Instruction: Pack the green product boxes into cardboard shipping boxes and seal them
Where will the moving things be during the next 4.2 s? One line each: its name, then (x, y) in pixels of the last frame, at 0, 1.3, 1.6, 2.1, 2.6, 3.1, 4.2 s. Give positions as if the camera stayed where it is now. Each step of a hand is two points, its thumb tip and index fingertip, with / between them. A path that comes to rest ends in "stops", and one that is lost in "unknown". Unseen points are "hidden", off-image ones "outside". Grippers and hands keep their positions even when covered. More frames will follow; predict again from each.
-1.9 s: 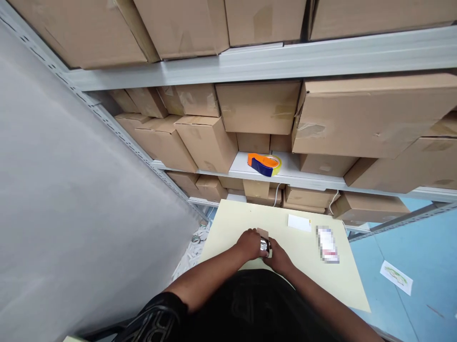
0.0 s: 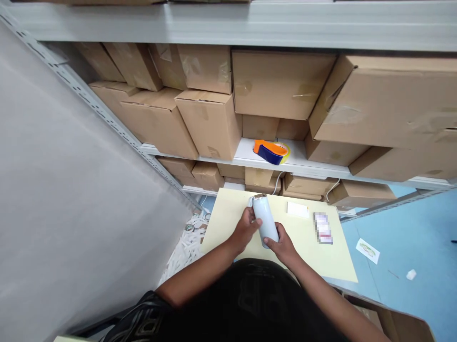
pale blue tumbler with shiny lid: (265, 220) (263, 219) (249, 225) (248, 235) (259, 237) (270, 203) (256, 212)
left hand: (261, 218)/(257, 205) (271, 223)/(262, 211) (253, 229)/(248, 212) (245, 235)/(251, 220) (256, 236)/(267, 226) (250, 210)/(251, 201) (253, 215)/(251, 206)
right hand: (264, 239)/(268, 227) (267, 247)/(269, 229) (250, 249)/(256, 234) (259, 226)/(265, 205) (267, 223)/(264, 210) (274, 202)/(282, 189) (255, 216)/(257, 207)

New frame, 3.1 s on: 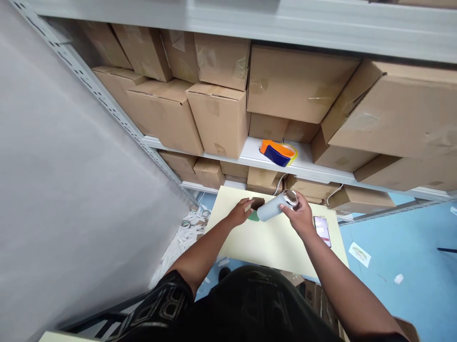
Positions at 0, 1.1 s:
pale blue tumbler with shiny lid: (276, 205) (259, 213)
right hand: (281, 205)/(288, 192) (257, 216)/(259, 207)

